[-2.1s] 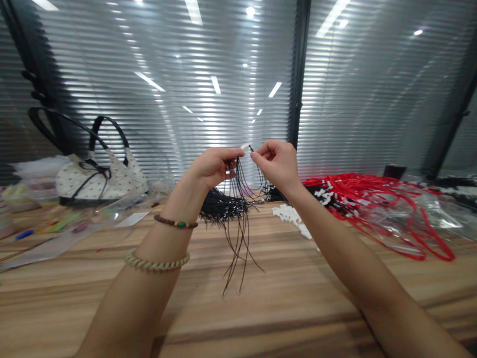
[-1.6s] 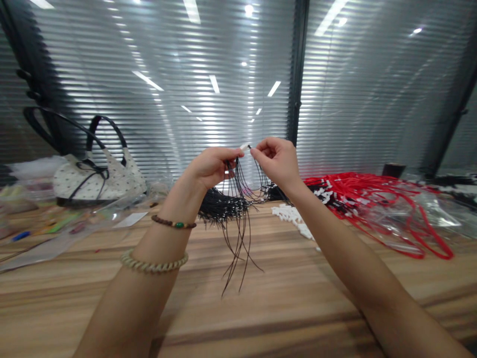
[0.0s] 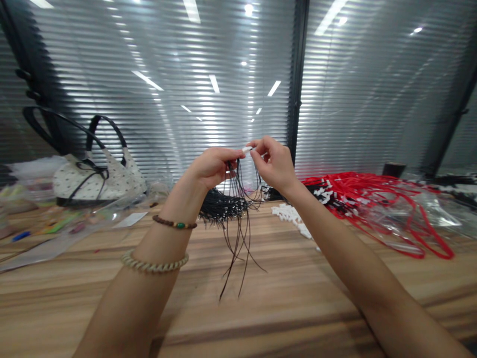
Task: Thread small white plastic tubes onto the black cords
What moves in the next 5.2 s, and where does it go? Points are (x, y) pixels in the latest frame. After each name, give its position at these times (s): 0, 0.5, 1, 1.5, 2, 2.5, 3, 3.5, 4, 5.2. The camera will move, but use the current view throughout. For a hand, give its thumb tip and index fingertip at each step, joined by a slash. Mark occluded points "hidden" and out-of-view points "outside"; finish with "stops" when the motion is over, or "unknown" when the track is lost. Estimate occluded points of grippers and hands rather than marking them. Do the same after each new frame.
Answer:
bunch of black cords: (240, 199) (237, 174) (249, 186) (248, 183) (237, 183) (242, 187) (233, 184) (237, 186) (241, 189) (243, 190)
small white plastic tube: (247, 149) (222, 129) (246, 126) (247, 126) (226, 127) (240, 133) (225, 137) (231, 133) (247, 135) (250, 138)
left hand: (244, 154)/(243, 155) (227, 134)/(221, 139) (245, 131)/(243, 137) (248, 130)/(246, 138) (227, 132)/(226, 137) (240, 139)/(239, 143) (225, 140)/(220, 143) (232, 138)/(229, 141) (245, 141)/(244, 142) (250, 144)/(247, 144)
right hand: (251, 151)/(258, 157) (246, 165)/(253, 172) (245, 162)/(251, 189) (253, 157)/(257, 184) (244, 180)/(255, 195) (241, 163)/(241, 174) (287, 128)/(273, 137) (296, 119)/(288, 132) (266, 147)/(262, 147) (264, 146)/(258, 148)

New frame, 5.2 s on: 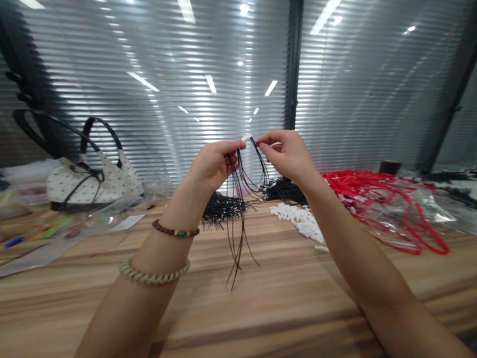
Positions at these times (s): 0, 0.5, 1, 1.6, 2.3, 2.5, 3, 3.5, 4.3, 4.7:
bunch of black cords: (240, 191) (239, 192) (240, 192) (240, 191) (239, 193) (239, 193) (240, 193) (240, 193) (243, 197) (241, 201)
small white plastic tube: (246, 138) (246, 139) (246, 139) (247, 139) (248, 141) (248, 141) (249, 142) (249, 142) (252, 147) (250, 151)
left hand: (246, 144)/(243, 144) (245, 145)/(244, 145) (245, 144)/(244, 145) (246, 145)/(243, 145) (247, 145)/(243, 146) (248, 145)/(243, 146) (248, 146)/(244, 146) (249, 146)/(244, 146) (250, 153)/(248, 153) (247, 157)/(246, 158)
right hand: (260, 146)/(254, 148) (260, 148)/(257, 151) (261, 143)/(258, 148) (261, 144)/(257, 149) (259, 146)/(256, 149) (259, 147)/(256, 150) (260, 148)/(256, 150) (261, 148)/(257, 151) (263, 149)/(259, 154) (259, 152)/(257, 158)

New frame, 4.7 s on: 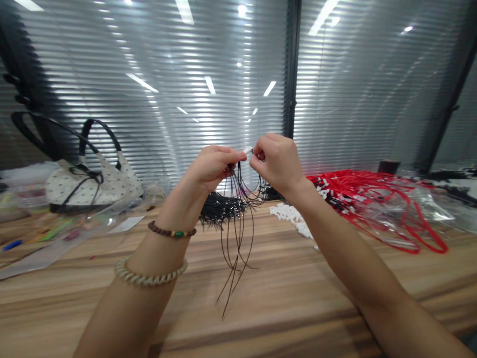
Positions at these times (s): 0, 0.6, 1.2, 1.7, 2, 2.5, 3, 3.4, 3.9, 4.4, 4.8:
bunch of black cords: (239, 202) (237, 200) (237, 200) (237, 200) (237, 199) (237, 198) (237, 197) (238, 193) (238, 191) (240, 196) (239, 196)
small white plastic tube: (248, 152) (244, 147) (246, 147) (246, 147) (246, 146) (244, 147) (245, 145) (240, 141) (237, 140) (243, 144) (243, 144)
left hand: (245, 158)/(245, 159) (243, 155)/(241, 153) (245, 153)/(241, 153) (244, 152)/(243, 151) (243, 152)/(240, 151) (243, 152)/(239, 151) (243, 151)/(240, 149) (239, 147)/(236, 146) (236, 146)/(234, 146) (243, 149)/(241, 149) (242, 149)/(241, 149)
right hand: (257, 153)/(255, 159) (253, 151)/(254, 155) (253, 151)/(258, 152) (253, 150)/(259, 152) (252, 152)/(255, 155) (254, 154)/(251, 157) (254, 154)/(256, 160) (252, 151)/(252, 155) (250, 152)/(250, 150) (254, 155)/(243, 142) (253, 152)/(243, 144)

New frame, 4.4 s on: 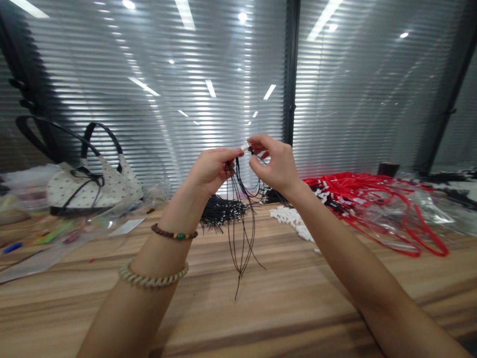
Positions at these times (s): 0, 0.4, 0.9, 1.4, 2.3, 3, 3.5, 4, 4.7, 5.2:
bunch of black cords: (241, 199) (240, 199) (241, 200) (241, 201) (240, 207) (235, 213) (235, 210) (234, 205) (237, 204) (236, 199)
small white plastic tube: (244, 147) (244, 148) (246, 150) (260, 150) (250, 158) (247, 163) (245, 160) (245, 155) (247, 138) (246, 137)
left hand: (244, 153)/(242, 152) (244, 152)/(242, 152) (246, 154)/(242, 154) (240, 154)/(238, 157) (251, 158)/(244, 164) (249, 165)/(242, 169) (248, 162)/(241, 164) (247, 157)/(240, 160) (247, 139)/(241, 147) (246, 138)/(240, 145)
right hand: (255, 158)/(244, 145) (254, 155)/(244, 148) (254, 156)/(245, 149) (263, 151)/(263, 148) (252, 162)/(253, 159) (246, 164)/(249, 161) (245, 163)/(249, 160) (247, 159)/(249, 153) (236, 164)/(237, 179) (231, 160)/(233, 175)

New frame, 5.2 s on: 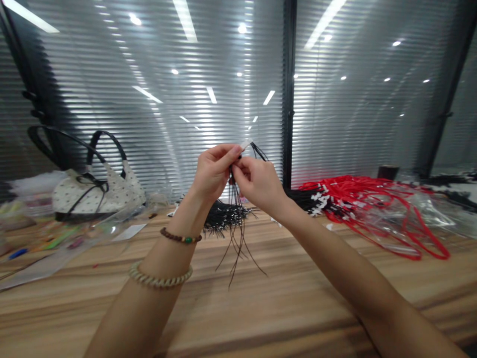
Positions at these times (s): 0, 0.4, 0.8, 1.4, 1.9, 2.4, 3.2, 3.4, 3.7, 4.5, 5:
small white plastic tube: (246, 144) (239, 141) (242, 144) (245, 147) (239, 142) (233, 145) (236, 149) (238, 149) (241, 149) stops
left hand: (246, 145)/(241, 152) (238, 145)/(236, 151) (242, 144)/(238, 154) (246, 147)/(239, 156) (237, 143)/(235, 150) (229, 147)/(230, 151) (231, 152)/(233, 154) (233, 151)/(234, 155) (238, 152)/(235, 155) stops
right hand: (233, 166)/(234, 180) (233, 167)/(232, 180) (230, 168)/(234, 184) (230, 171)/(233, 183) (234, 178)/(235, 178) (248, 176)/(242, 172) (271, 122)/(271, 142) (248, 158)/(249, 165) (253, 168)/(254, 178) (257, 176)/(258, 185) (255, 177)/(256, 185)

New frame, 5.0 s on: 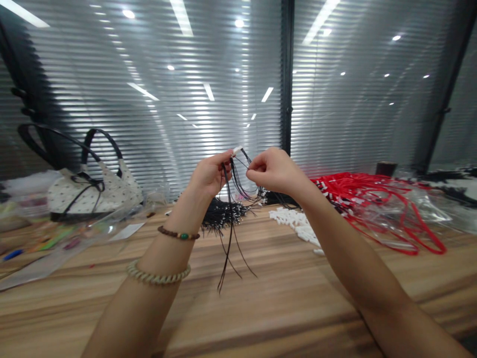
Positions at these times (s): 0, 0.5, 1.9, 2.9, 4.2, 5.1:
bunch of black cords: (233, 200) (236, 199) (237, 198) (237, 201) (239, 205) (213, 191)
small white plastic tube: (238, 150) (238, 149) (243, 146) (243, 148) (244, 154) (207, 143)
left hand: (235, 151)/(232, 154) (235, 150)/(232, 153) (236, 146)/(236, 151) (239, 150)/(235, 153) (244, 155)/(239, 158) (204, 147)/(207, 147)
right hand: (253, 174)/(254, 183) (241, 148)/(245, 174) (247, 152)/(248, 156) (251, 157)/(248, 159) (247, 161)/(245, 163) (252, 168)/(249, 162)

